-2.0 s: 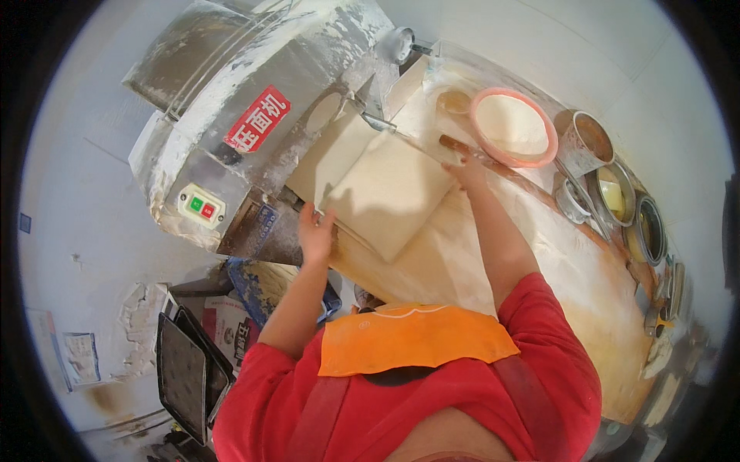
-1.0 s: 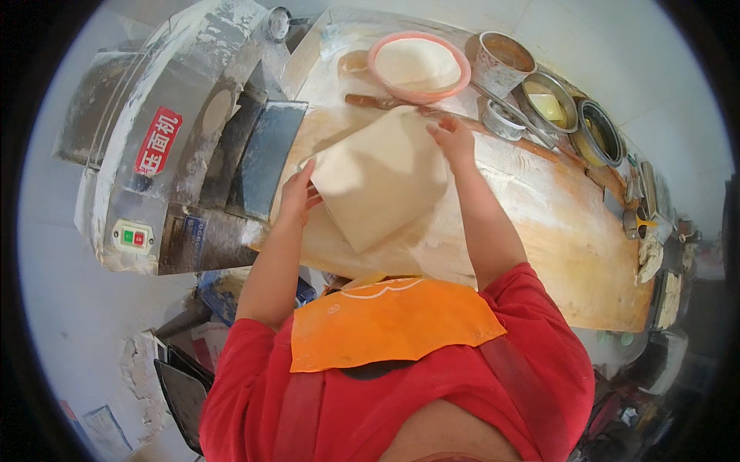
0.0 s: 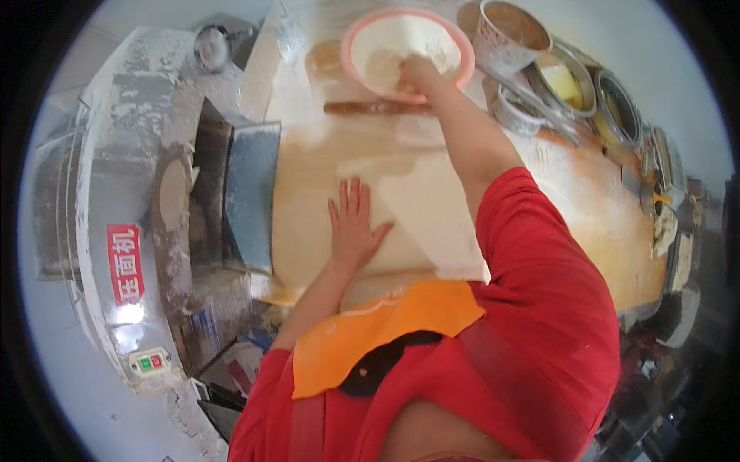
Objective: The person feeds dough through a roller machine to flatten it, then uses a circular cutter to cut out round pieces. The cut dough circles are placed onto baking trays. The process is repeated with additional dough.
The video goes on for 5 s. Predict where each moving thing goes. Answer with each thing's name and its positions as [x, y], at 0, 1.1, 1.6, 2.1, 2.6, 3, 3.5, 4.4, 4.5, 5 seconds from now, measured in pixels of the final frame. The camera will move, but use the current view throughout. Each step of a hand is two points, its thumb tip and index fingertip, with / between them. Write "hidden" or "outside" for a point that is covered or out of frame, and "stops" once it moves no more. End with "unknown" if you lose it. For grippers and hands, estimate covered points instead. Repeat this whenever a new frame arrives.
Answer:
large dough sheet: [410, 214] [408, 194] hidden [88, 176] [96, 173] [96, 165] [247, 207] [255, 183] [254, 185] [286, 182]
left hand: [389, 226]/[363, 188] [370, 215]/[357, 207] unknown
right hand: [401, 81]/[399, 66] [470, 203]/[464, 205] unknown

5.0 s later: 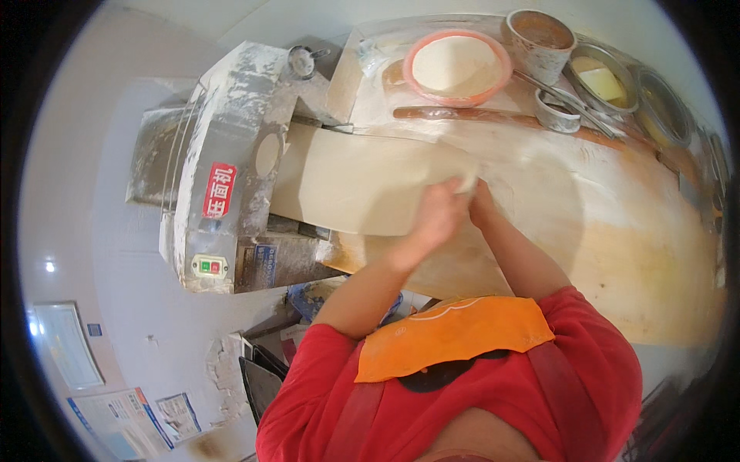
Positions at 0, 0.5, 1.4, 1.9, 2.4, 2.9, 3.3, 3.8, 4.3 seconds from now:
large dough sheet: [370, 182] [426, 180] [474, 216] [506, 237] stops
long wooden rolling pin: [515, 119] [515, 119] [515, 119] [515, 119] [508, 116] [521, 166] [580, 195] [549, 312] [505, 262]
left hand: [460, 198]/[463, 188] [354, 210]/[370, 198] [393, 221]/[400, 216] [353, 282]/[355, 287] [205, 264]/[202, 273] [211, 266]/[202, 277] [242, 239]/[223, 249] [476, 304]/[484, 289] [413, 234]/[402, 211]
right hand: [462, 178]/[453, 174] [480, 169]/[478, 163] [634, 236]/[641, 225] [681, 250]/[689, 245] [499, 149]/[497, 118] [518, 171]/[515, 155] [592, 193]/[593, 183] [598, 331]/[605, 315] [566, 273]/[577, 250]

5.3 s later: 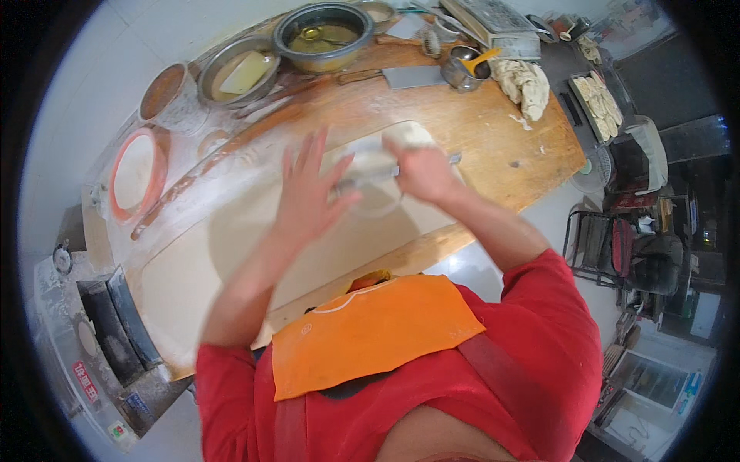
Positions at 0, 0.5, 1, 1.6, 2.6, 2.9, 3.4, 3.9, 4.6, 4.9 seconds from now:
large dough sheet: [301, 243] [301, 243] [301, 243] [301, 243] [301, 243] [301, 243] [301, 243] [301, 243] [301, 243] [308, 225]
metal ring cutter with bar handle: [372, 179] [403, 147] [346, 142] [289, 183] [217, 225] [220, 271] [190, 299] [165, 276] [184, 186] [200, 175]
left hand: [346, 191]/[348, 156] [381, 160]/[375, 162] [336, 197]/[327, 198] [271, 206]/[266, 206] [217, 254]/[218, 252] [216, 286]/[216, 284] [192, 308]/[191, 307] [175, 292]/[178, 290] [169, 330]/[161, 333] [181, 298]/[175, 289]
right hand: [405, 166]/[388, 135] [422, 123]/[402, 109] [370, 136]/[353, 119] [315, 169]/[288, 152] [228, 201]/[203, 192] [233, 248]/[220, 240] [198, 259]/[178, 245] [164, 255]/[149, 257] [207, 178]/[197, 155] [212, 219]/[215, 185]

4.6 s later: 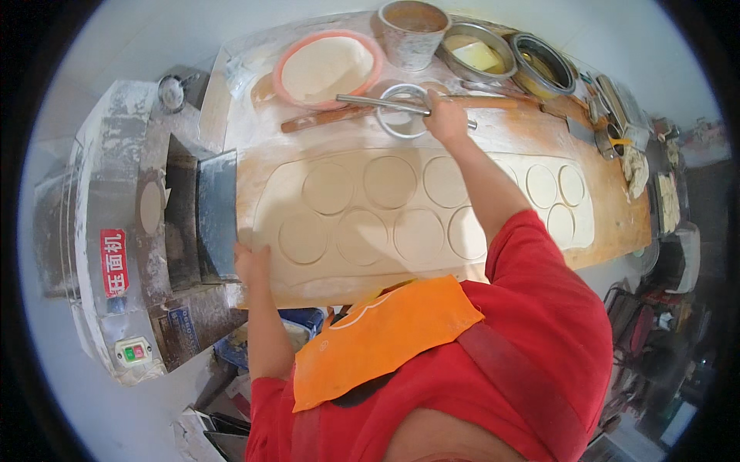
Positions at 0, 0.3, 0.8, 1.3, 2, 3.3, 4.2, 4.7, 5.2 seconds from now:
large dough sheet: [419, 210] [433, 206] [588, 212] [609, 224] stops
metal ring cutter with bar handle: [404, 110] [432, 110] stops
round dough piece: [561, 224] [561, 224] [561, 224] [561, 224] [551, 293] outside stops
round dough piece: [519, 230] [519, 230] [519, 230] [519, 230] [519, 230] outside outside stops
round dough piece: [571, 185] [571, 185] [571, 185] [571, 185] [571, 185] hidden [562, 178] [576, 202] [523, 372]
round dough piece: [541, 186] [541, 186] [541, 186] [541, 186] [541, 186] [541, 186] [541, 186] [541, 186] [506, 150]
left hand: [264, 246]/[247, 246] [343, 214]/[334, 202] [426, 245]/[425, 241] [445, 222]/[429, 202] [539, 235]/[539, 229] [487, 461]/[489, 454] [553, 176]/[547, 155] [577, 205]/[579, 200] [517, 159]/[519, 145]
right hand: [428, 117]/[427, 92] [421, 155]/[432, 128] [696, 242]/[692, 239] [548, 214]/[555, 191] [551, 296]/[545, 287] outside outside [592, 323]/[588, 310] [523, 373]/[521, 369]

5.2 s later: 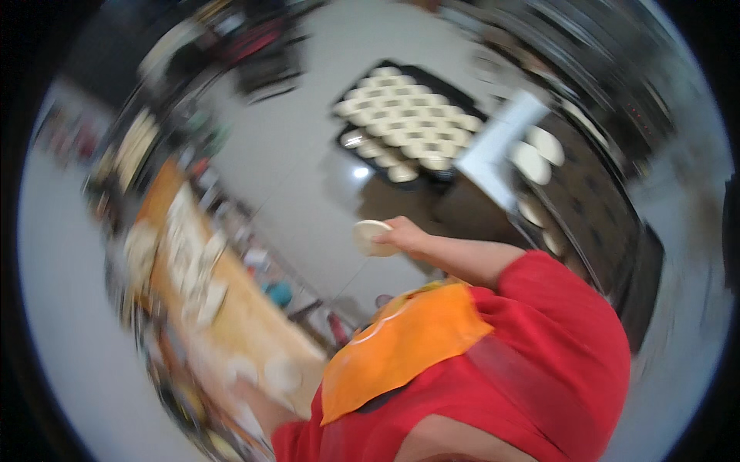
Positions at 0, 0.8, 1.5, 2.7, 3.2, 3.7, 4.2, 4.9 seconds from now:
round dough piece: [373, 237] [528, 165] [524, 160] stops
round dough piece: [240, 372] [431, 272] [585, 157] [580, 153] stops
round dough piece: [283, 373] hidden hidden [538, 192] [570, 173] stops
round dough piece: hidden hidden hidden [267, 370] [547, 209] [551, 194] stops
round dough piece: hidden hidden hidden hidden hidden hidden [378, 435] [533, 255]
left hand: [237, 357]/[228, 360] [521, 159]/[510, 143] [317, 409]/[322, 418] [257, 365]/[257, 361] [525, 214]/[512, 194] [370, 364]/[354, 366] [381, 447]/[374, 450] [317, 446]/[319, 446]
right hand: [374, 240]/[373, 235] [544, 158]/[538, 146] [550, 156]/[561, 147] [550, 196]/[550, 183] [561, 194]/[551, 182] [544, 196]/[541, 188] [416, 343]/[408, 342] [541, 247]/[533, 227]

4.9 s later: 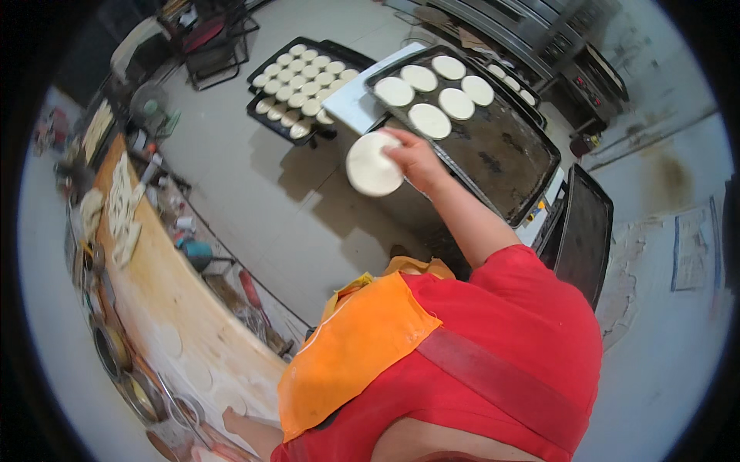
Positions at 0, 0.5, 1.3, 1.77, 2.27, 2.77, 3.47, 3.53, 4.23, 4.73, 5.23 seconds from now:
round dough piece: [375, 163] [464, 154] stops
round dough piece: hidden [379, 169] [484, 126] stops
round dough piece: hidden hidden hidden [261, 380] [357, 158] [494, 123] [507, 120] stops
round dough piece: [253, 430] [253, 430] [253, 430] [253, 430] [277, 331] [344, 159] [508, 132] [512, 130] [534, 148] [497, 159] [497, 159]
round dough piece: [198, 374] [198, 374] [198, 374] [198, 374] hidden hidden hidden hidden hidden [192, 368] [200, 299]
left hand: [222, 398]/[226, 401] [361, 161]/[357, 152] [292, 428]/[292, 441] [256, 396]/[253, 389] [255, 413]/[251, 419] [312, 166]/[310, 158] [464, 141]/[460, 136] [469, 139]/[465, 133] [322, 215]/[325, 220] [197, 367]/[195, 378] [185, 311]/[178, 312]
right hand: [382, 153]/[378, 138] [463, 149]/[465, 136] [370, 149]/[372, 133] [267, 364]/[246, 353] [368, 160]/[369, 154] [498, 131]/[504, 124] [509, 127]/[518, 123] [501, 132]/[501, 125] [506, 145]/[514, 145] [280, 197]/[272, 187] [224, 290]/[218, 284]

